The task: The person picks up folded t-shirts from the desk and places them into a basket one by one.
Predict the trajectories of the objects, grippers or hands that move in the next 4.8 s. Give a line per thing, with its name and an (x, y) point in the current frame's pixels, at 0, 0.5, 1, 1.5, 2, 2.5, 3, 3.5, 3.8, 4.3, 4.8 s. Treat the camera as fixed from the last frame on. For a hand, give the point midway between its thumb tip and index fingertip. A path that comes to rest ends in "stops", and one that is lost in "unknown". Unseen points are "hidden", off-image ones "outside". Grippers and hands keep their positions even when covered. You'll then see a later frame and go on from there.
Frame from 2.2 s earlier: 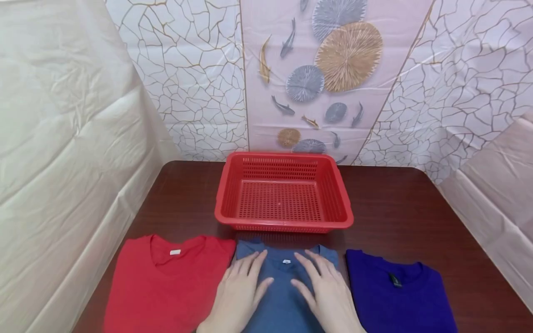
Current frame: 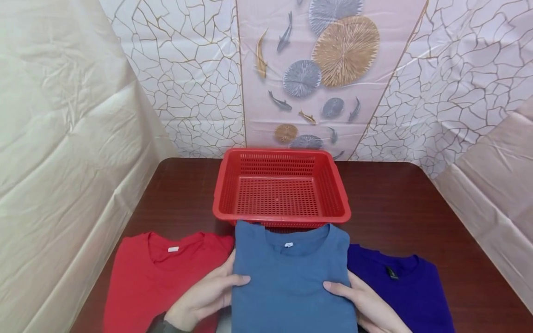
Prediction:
slate blue folded t-shirt: (291, 289) (296, 258) (293, 196) (286, 184) (284, 189) (282, 195) stops
left hand: (253, 256) (254, 219) (260, 171) (259, 163) (259, 172) (253, 173) (273, 208) (271, 199) (271, 197) (227, 240) (149, 251)
right hand: (330, 267) (336, 231) (325, 183) (315, 170) (312, 176) (315, 185) (300, 212) (300, 205) (292, 205) (249, 260) (235, 259)

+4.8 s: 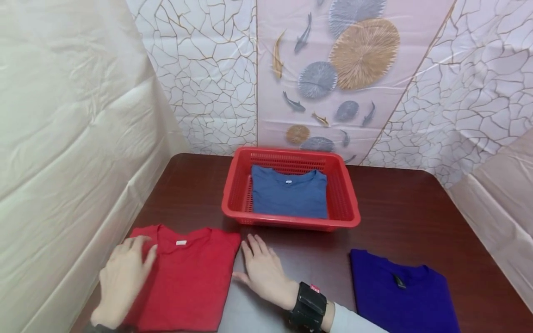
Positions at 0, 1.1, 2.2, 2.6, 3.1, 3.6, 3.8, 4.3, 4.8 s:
red folded t-shirt: (179, 280) (174, 272) (168, 277) (167, 274) (196, 251) (234, 222) (251, 211) (278, 194) (291, 187)
left hand: (160, 244) (145, 248) (135, 252) (131, 244) (155, 218) (194, 191) (212, 180) (243, 166) (260, 160)
right hand: (243, 257) (224, 253) (219, 256) (222, 251) (250, 228) (284, 206) (299, 199) (326, 185) (338, 177)

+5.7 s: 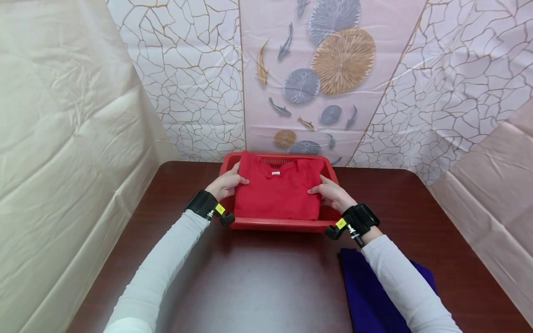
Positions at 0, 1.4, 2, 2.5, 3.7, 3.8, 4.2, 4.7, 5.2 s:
dark indigo folded t-shirt: (373, 296) (373, 296) (373, 296) (373, 296) (373, 296) (398, 296) (394, 294) (384, 288) (393, 282)
left hand: (252, 170) (263, 209) (268, 198) (308, 220) (347, 265) (347, 268) (354, 265) (355, 254) (362, 243)
right hand: (316, 182) (300, 210) (308, 201) (339, 223) (438, 287) (432, 287) (417, 285) (406, 281) (417, 277)

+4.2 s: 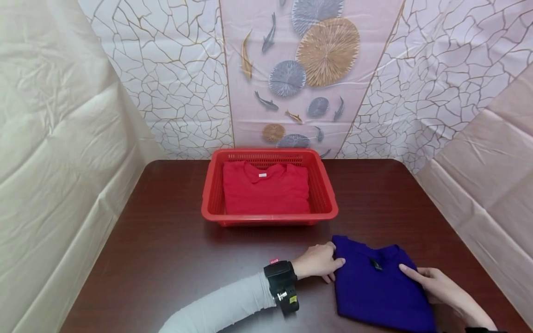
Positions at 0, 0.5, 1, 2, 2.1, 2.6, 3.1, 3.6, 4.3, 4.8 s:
dark indigo folded t-shirt: (381, 285) (372, 279) (381, 272) (335, 215) (326, 207) (296, 189) (274, 178) (267, 182) (265, 191) (265, 191)
left hand: (345, 257) (345, 246) (351, 235) (303, 189) (295, 183) (268, 171) (250, 164) (245, 170) (246, 169) (257, 204)
right hand: (406, 273) (395, 269) (405, 265) (363, 206) (353, 199) (323, 180) (303, 168) (300, 173) (292, 183) (288, 201)

